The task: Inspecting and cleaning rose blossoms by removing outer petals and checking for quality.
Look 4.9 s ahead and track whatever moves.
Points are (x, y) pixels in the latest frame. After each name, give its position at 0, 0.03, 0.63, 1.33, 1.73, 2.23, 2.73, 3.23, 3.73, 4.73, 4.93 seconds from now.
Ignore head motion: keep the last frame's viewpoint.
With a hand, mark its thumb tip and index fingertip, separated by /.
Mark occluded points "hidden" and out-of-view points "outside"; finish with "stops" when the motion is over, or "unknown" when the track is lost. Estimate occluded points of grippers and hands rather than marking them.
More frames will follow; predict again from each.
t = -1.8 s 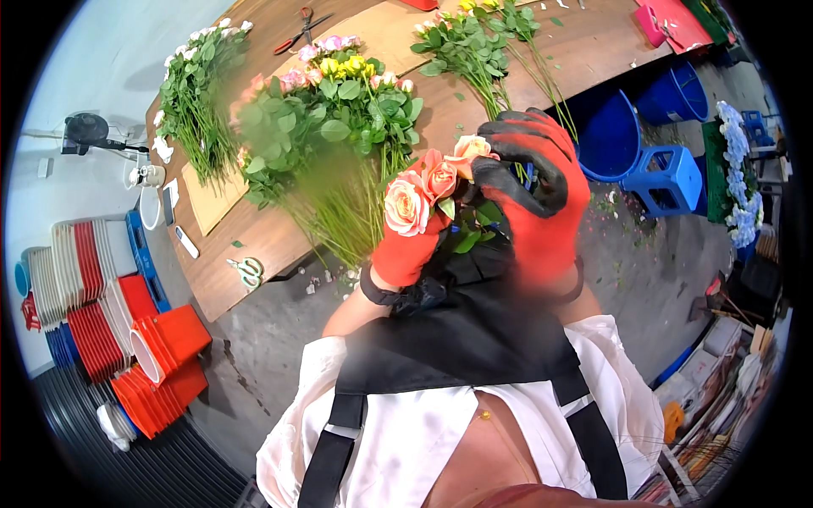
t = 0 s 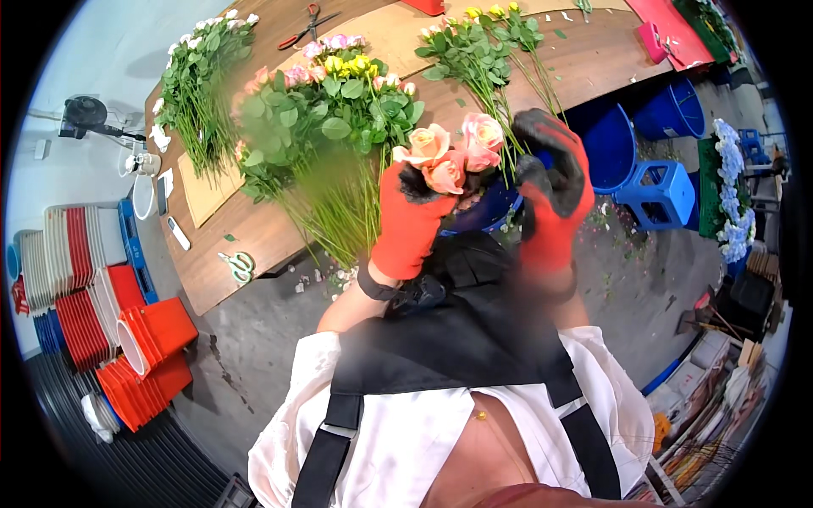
bunch of three peach roses: (448, 160) (445, 159) (446, 161) (443, 169) (438, 167) (443, 179) (438, 173) (446, 184) (447, 183) (449, 180) (419, 163)
left hand: (463, 196)/(451, 155) (460, 190)/(443, 152) (463, 190)/(433, 163) (451, 192)/(426, 149) (447, 190)/(435, 155) (447, 196)/(436, 163) (435, 184)/(435, 160) (442, 186)/(447, 163) (445, 193)/(445, 165) (464, 215)/(457, 166) (418, 154)/(412, 129)
right hand: (505, 179)/(525, 122) (505, 182)/(529, 129) (502, 176)/(515, 152) (483, 198)/(504, 186) (505, 216)/(524, 185) (495, 180)/(514, 162) (536, 227)/(567, 154) (493, 178)/(511, 149) (539, 158)/(528, 153) (527, 167)/(520, 151) (517, 169)/(523, 149)

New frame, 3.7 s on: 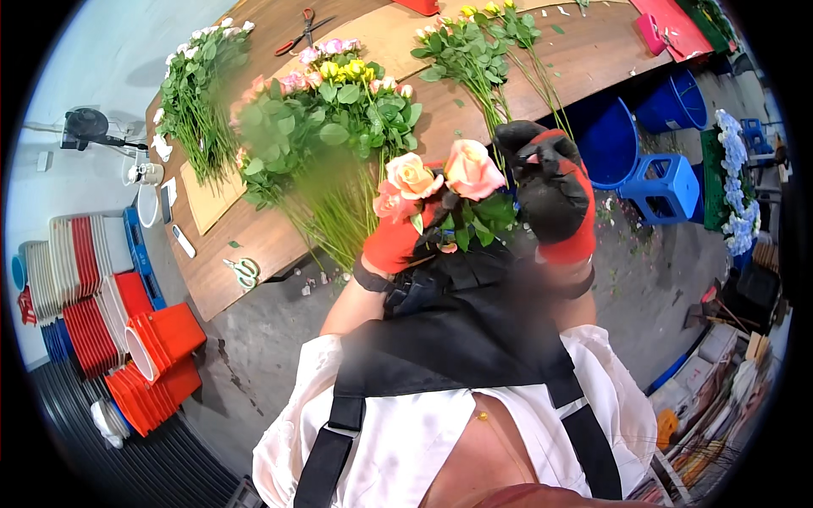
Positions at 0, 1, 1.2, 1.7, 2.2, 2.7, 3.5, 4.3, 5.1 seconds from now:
bunch of three peach roses: (445, 188) (445, 185) (416, 169) (391, 146) (475, 73) (465, 69) hidden hidden hidden
yellow rose: hidden hidden hidden hidden hidden hidden (363, 130) (449, 170) (451, 166)
left hand: (442, 198)/(442, 171) (461, 220)/(453, 172) (413, 161)/(406, 136) (361, 108)/(347, 85) (390, 172)/(389, 160) (390, 206)/(377, 189) (376, 156)/(376, 137) (441, 207)/(441, 177) (443, 199)/(433, 175)
right hand: (535, 162)/(524, 157) (521, 172)/(515, 157) (515, 172)/(521, 152) (482, 208)/(481, 176) (505, 121)/(517, 99) (408, 166)/(415, 154) (480, 215)/(475, 190) (479, 191)/(472, 147) (464, 186)/(475, 151)

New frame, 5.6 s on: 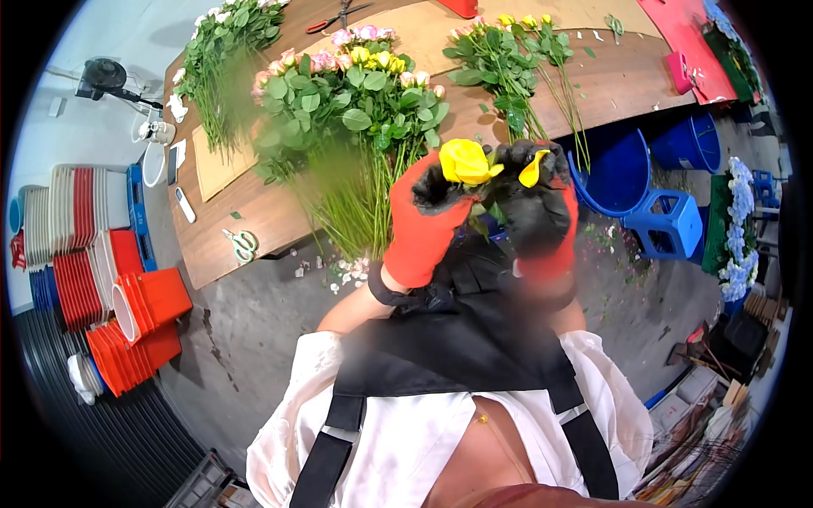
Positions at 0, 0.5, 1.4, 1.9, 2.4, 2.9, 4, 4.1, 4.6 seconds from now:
yellow rose: (466, 166) (478, 167) (467, 96) (518, 71) hidden hidden hidden hidden hidden
bunch of three peach-pink roses: hidden hidden hidden (423, 117) (423, 124) (462, 62) (466, 179) (461, 180) (451, 189)
left hand: (474, 194)/(465, 157) (472, 190)/(458, 174) (405, 106)/(405, 88) (401, 193)/(381, 173) (392, 185)/(383, 182) (384, 176)/(359, 155) (473, 211)/(456, 157) (454, 198)/(445, 156) (461, 217)/(455, 181)
right hand: (538, 168)/(520, 154) (483, 187)/(505, 161) (518, 194)/(520, 168) (505, 113)/(513, 98) (408, 156)/(422, 153) (462, 101)/(450, 101) (483, 210)/(499, 144) (490, 211)/(506, 146) (472, 203)/(499, 153)

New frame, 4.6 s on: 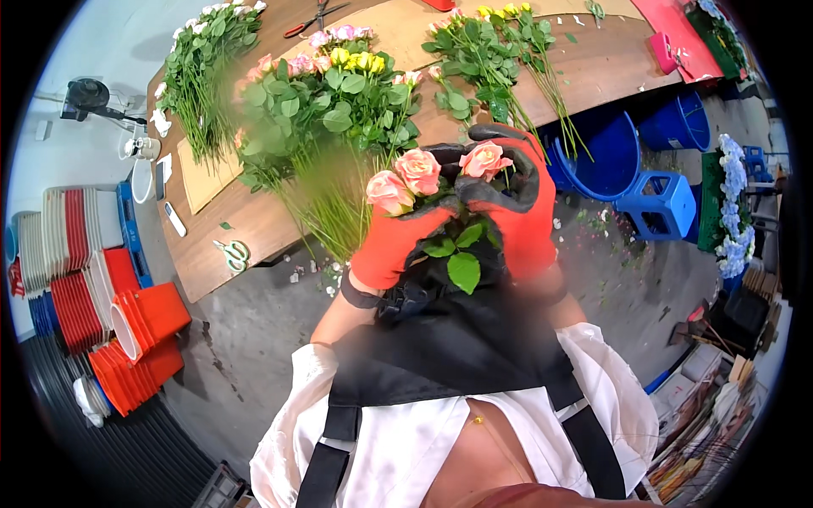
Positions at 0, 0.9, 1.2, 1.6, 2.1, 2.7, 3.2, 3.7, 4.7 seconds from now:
bunch of three peach-pink roses: (434, 185) (433, 185) (433, 182) (432, 186) (437, 190) (435, 157) (456, 170) (448, 176) (432, 169)
left hand: (447, 214)/(438, 177) (445, 202)/(435, 166) (443, 203)/(429, 169) (433, 203)/(419, 174) (442, 212)/(436, 175) (445, 183)/(416, 144) (471, 220)/(435, 147) (454, 215)/(457, 196) (441, 187)/(436, 157)
right hand: (456, 198)/(480, 145) (466, 189)/(484, 151) (472, 187)/(488, 161) (521, 188)/(516, 151) (496, 174)/(489, 145) (506, 184)/(518, 146) (462, 186)/(475, 156) (497, 190)/(489, 147) (471, 216)/(489, 198)

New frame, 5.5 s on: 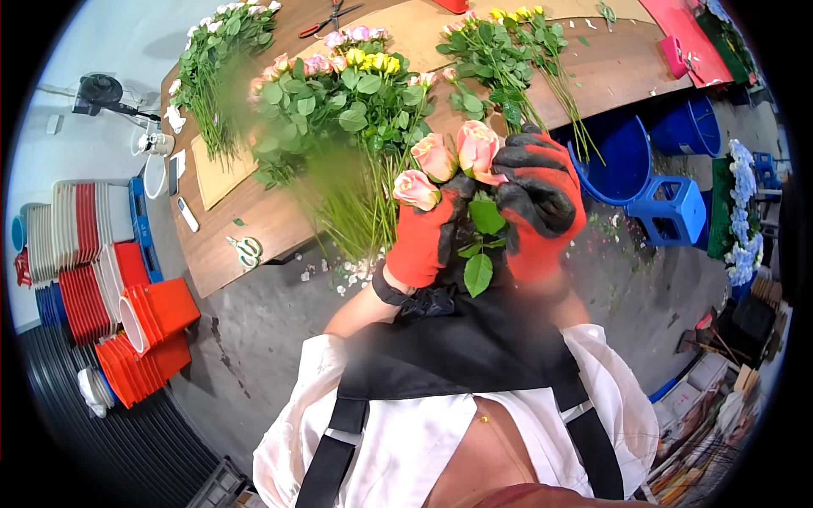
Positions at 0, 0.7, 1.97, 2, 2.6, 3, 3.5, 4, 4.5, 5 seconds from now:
bunch of three peach-pink roses: (447, 170) (452, 186) (473, 144) (474, 145) (476, 167) (462, 172) (456, 170) (468, 189) (468, 188) (477, 194)
left hand: (448, 186)/(454, 160) (467, 190)/(474, 164) (441, 146)/(468, 119) (444, 143)/(471, 118) (473, 184)/(463, 154) (459, 198)/(450, 152) (461, 199)/(454, 161) (473, 206)/(456, 159) (469, 210)/(459, 174) (484, 214)/(470, 178)
right hand: (491, 193)/(511, 175) (495, 191)/(496, 143) (469, 189)/(500, 145) (471, 188)/(500, 145) (497, 184)/(507, 127) (503, 180)/(521, 126) (491, 181)/(509, 168) (512, 181)/(538, 150) (506, 195)/(531, 174) (503, 192)/(523, 170)

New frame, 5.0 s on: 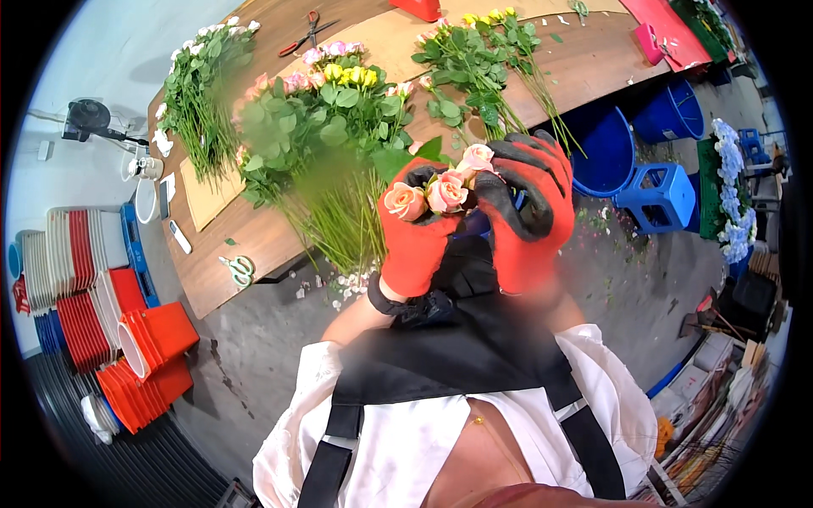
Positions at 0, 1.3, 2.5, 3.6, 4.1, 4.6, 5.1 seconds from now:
bunch of three peach-pink roses: (442, 188) (423, 156) (478, 68) (462, 67) stops
single peach rose: (448, 112) (448, 112) (448, 112) (427, 61) (388, 120) (440, 155) (451, 160)
left hand: (461, 212)/(445, 178) (425, 157)/(426, 153) (380, 169)/(386, 159) (366, 94)/(375, 87) (377, 144)/(377, 123) (429, 189)/(430, 161) (437, 195)/(445, 177)
right hand: (476, 188)/(493, 164) (482, 179)/(504, 158) (497, 110)/(506, 86) (482, 185)/(468, 166) (477, 221)/(468, 193) (451, 177)/(457, 136) (477, 187)/(486, 151)

